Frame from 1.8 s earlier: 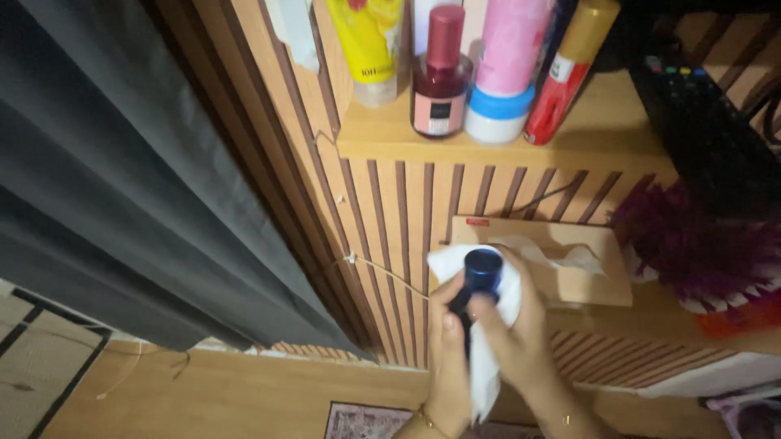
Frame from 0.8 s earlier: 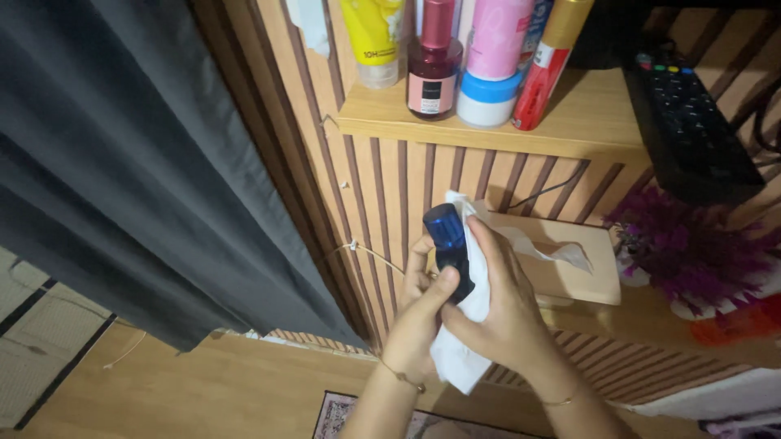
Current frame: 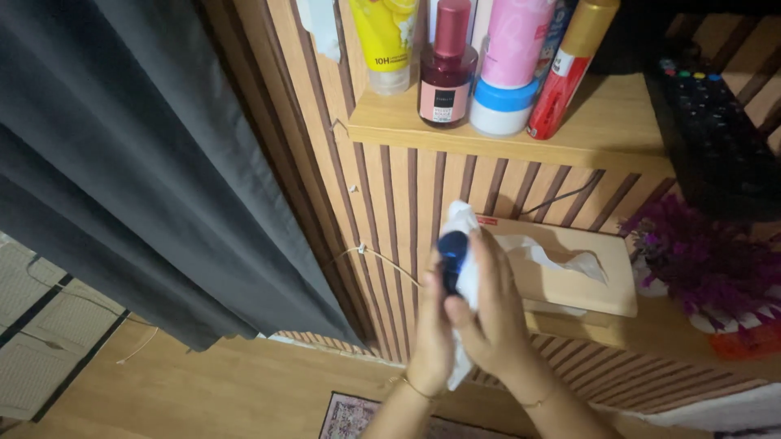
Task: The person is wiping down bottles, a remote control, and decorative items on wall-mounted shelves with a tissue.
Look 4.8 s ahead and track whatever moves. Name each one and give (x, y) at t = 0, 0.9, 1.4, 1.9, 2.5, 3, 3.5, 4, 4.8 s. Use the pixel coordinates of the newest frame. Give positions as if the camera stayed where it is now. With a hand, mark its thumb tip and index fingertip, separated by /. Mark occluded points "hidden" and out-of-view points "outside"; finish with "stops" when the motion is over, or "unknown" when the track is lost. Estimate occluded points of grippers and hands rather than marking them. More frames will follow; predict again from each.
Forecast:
dark blue perfume bottle: (450, 266) (448, 283) (449, 296) (440, 283) (451, 278) (416, 279) (459, 302) (465, 241) (485, 224)
crumpled white tissue: (466, 283) (463, 270) (468, 290) (468, 280) (489, 282) (447, 286) (494, 322) (528, 380) (533, 377)
left hand: (426, 271)/(457, 237) (440, 266)/(456, 247) (429, 262)/(459, 260) (407, 260)/(454, 237) (392, 271)/(425, 216) (385, 265)/(398, 265) (405, 268)/(443, 279) (466, 240)/(461, 212) (495, 231)/(484, 195)
right hand: (450, 290)/(472, 230) (456, 288)/(465, 234) (450, 315)/(471, 261) (457, 322)/(461, 266) (485, 242)/(479, 221) (440, 336)/(448, 294) (513, 270)/(493, 272) (527, 353)/(516, 350) (533, 357)/(524, 362)

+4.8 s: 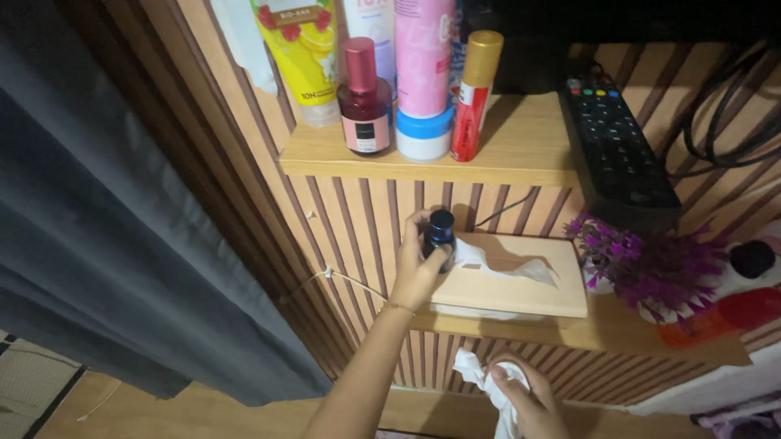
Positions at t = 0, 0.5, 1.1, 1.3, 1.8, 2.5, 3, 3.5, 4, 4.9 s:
crumpled white tissue: (498, 390) (481, 382) (532, 374) (585, 304) (608, 296) (514, 365) (480, 351) (475, 328) (489, 336) (502, 137)
black remote control: (616, 151) (616, 151) (616, 151) (616, 151) (628, 189) (529, 284) (506, 267) (516, 252) (514, 243) (514, 243)
left hand: (447, 248)/(433, 214) (456, 262)/(423, 215) (420, 265)/(391, 226) (436, 270)/(422, 236) (458, 297)/(456, 276) (475, 341)/(473, 302) (435, 274)/(410, 226) (448, 262)/(422, 215) (453, 263)/(410, 211) (447, 266)/(438, 229)
right hand: (496, 370)/(488, 375) (483, 365)/(474, 368) (544, 394)/(540, 384) (584, 293)/(634, 268) (632, 245)/(659, 226) (516, 349)/(505, 326) (475, 330)/(464, 297) (468, 291)/(465, 269) (477, 292)/(476, 265) (493, 168)/(489, 134)

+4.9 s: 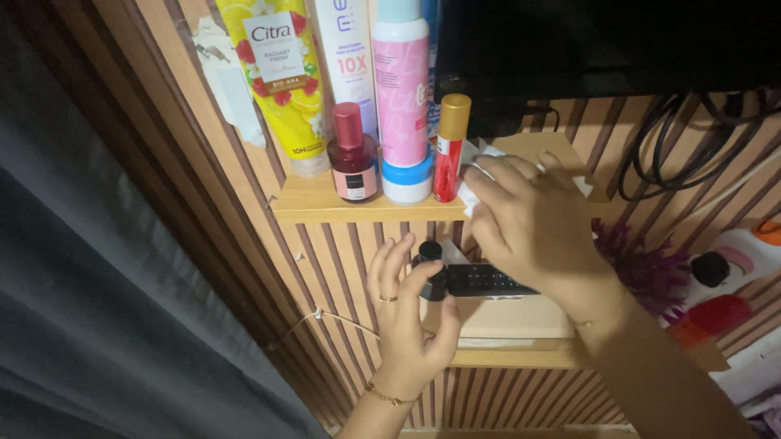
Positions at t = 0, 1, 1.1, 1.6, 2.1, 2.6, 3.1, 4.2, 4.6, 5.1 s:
crumpled white tissue: (486, 177) (533, 238) (538, 240) (591, 220) (548, 196) (549, 162) (517, 199) (611, 196) (597, 196) (608, 189)
left hand: (445, 298)/(434, 264) (466, 294)/(465, 263) (467, 289)/(465, 258) (471, 286)/(471, 247) (480, 288)/(482, 252) (484, 289)/(488, 254) (531, 282)/(546, 249) (641, 201)/(576, 159) (588, 228)/(562, 179) (625, 237)/(573, 162)
right hand: (481, 205)/(474, 174) (471, 190)/(481, 187) (474, 187)/(480, 185) (557, 177)/(561, 169) (496, 183)/(476, 161) (562, 188)/(548, 159) (555, 238)/(521, 168) (641, 262)/(646, 211) (672, 348)/(658, 307) outside/(591, 399)

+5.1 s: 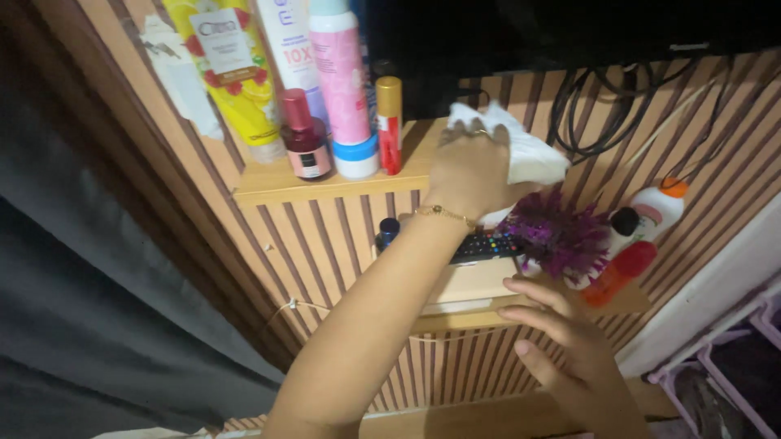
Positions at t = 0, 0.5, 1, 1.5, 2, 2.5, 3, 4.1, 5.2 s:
crumpled white tissue: (519, 152) (254, 247) (260, 189) (282, 198) (408, 195) (433, 192) (247, 190) (396, 196) (495, 117)
left hand: (534, 190)/(492, 133) (268, 253)/(255, 223) (228, 166)/(250, 153) (272, 178)/(293, 164) (396, 169)/(414, 147) (422, 167)/(443, 148) (234, 172)/(253, 149) (376, 157)/(416, 124) (447, 238)/(431, 176)
right hand: (517, 345)/(508, 312) (484, 397)/(474, 367) (509, 426)/(492, 389) (537, 416)/(519, 386) (578, 426)/(561, 395) (605, 422)/(585, 392) (573, 413)/(557, 384) (588, 425)/(569, 393) (500, 172)/(487, 130)

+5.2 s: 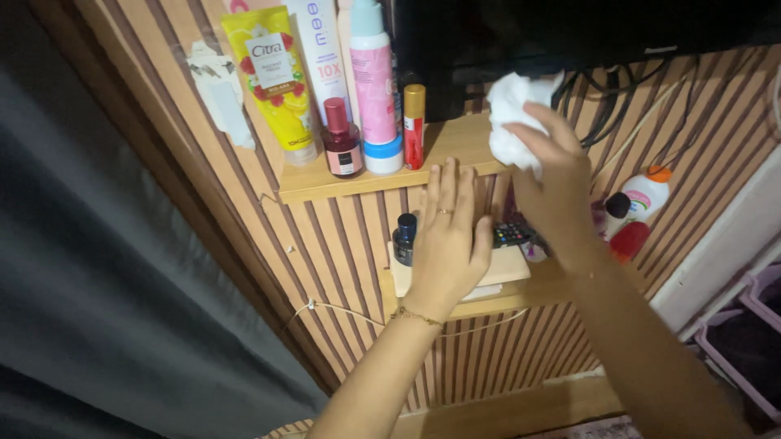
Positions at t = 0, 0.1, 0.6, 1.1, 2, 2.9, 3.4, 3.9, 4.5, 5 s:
crumpled white tissue: (516, 116) (488, 115) (462, 128) (495, 118) (472, 125) (500, 127) (470, 129) (500, 124) (451, 120) (489, 122)
left hand: (481, 220)/(465, 168) (471, 228)/(460, 175) (469, 222)/(460, 172) (466, 220)/(462, 169) (464, 220)/(460, 180) (461, 220)/(456, 175) (478, 213)/(452, 160) (481, 213)/(454, 163) (478, 212)/(453, 161) (476, 209)/(457, 166)
right hand: (522, 163)/(510, 127) (503, 152)/(487, 116) (437, 146)/(437, 163) (471, 137)/(482, 149) (452, 129)/(460, 126) (488, 158)/(484, 147) (467, 151)/(447, 145) (482, 144)/(483, 145) (435, 138)/(433, 151) (473, 130)/(459, 129)

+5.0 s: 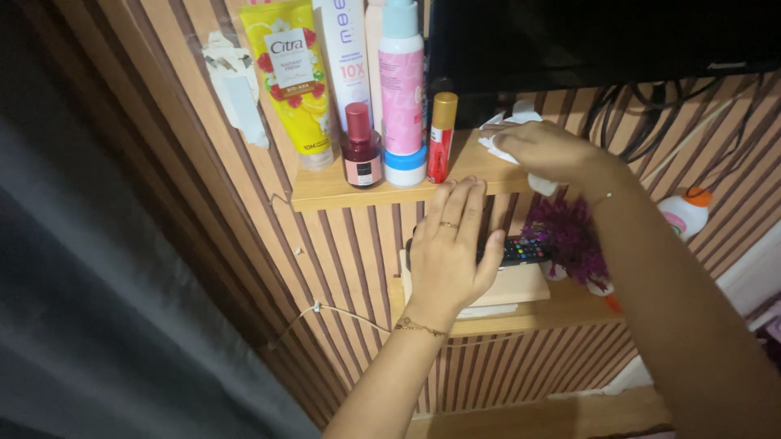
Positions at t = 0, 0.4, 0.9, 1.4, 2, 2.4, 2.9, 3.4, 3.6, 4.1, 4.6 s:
crumpled white tissue: (512, 132) (498, 129) (480, 131) (485, 129) (514, 140) (481, 135) (483, 136) (483, 137) (491, 137) (527, 144) (473, 135)
left hand: (498, 232)/(479, 183) (488, 234)/(489, 202) (485, 238)/(487, 220) (485, 236)/(487, 220) (483, 242)/(484, 229) (485, 242)/(483, 230) (483, 240)/(482, 232) (482, 238)/(483, 222) (480, 241)/(483, 225) (484, 239)/(484, 227) (486, 239)/(488, 215)
right hand: (495, 140)/(478, 137) (484, 155)/(471, 148) (473, 181)/(454, 163) (469, 154)/(462, 162) (501, 163)/(489, 155) (470, 156)/(457, 159) (464, 165)/(463, 177) (465, 159)/(461, 169) (471, 152)/(469, 161) (509, 172)/(502, 165) (466, 155)/(457, 160)

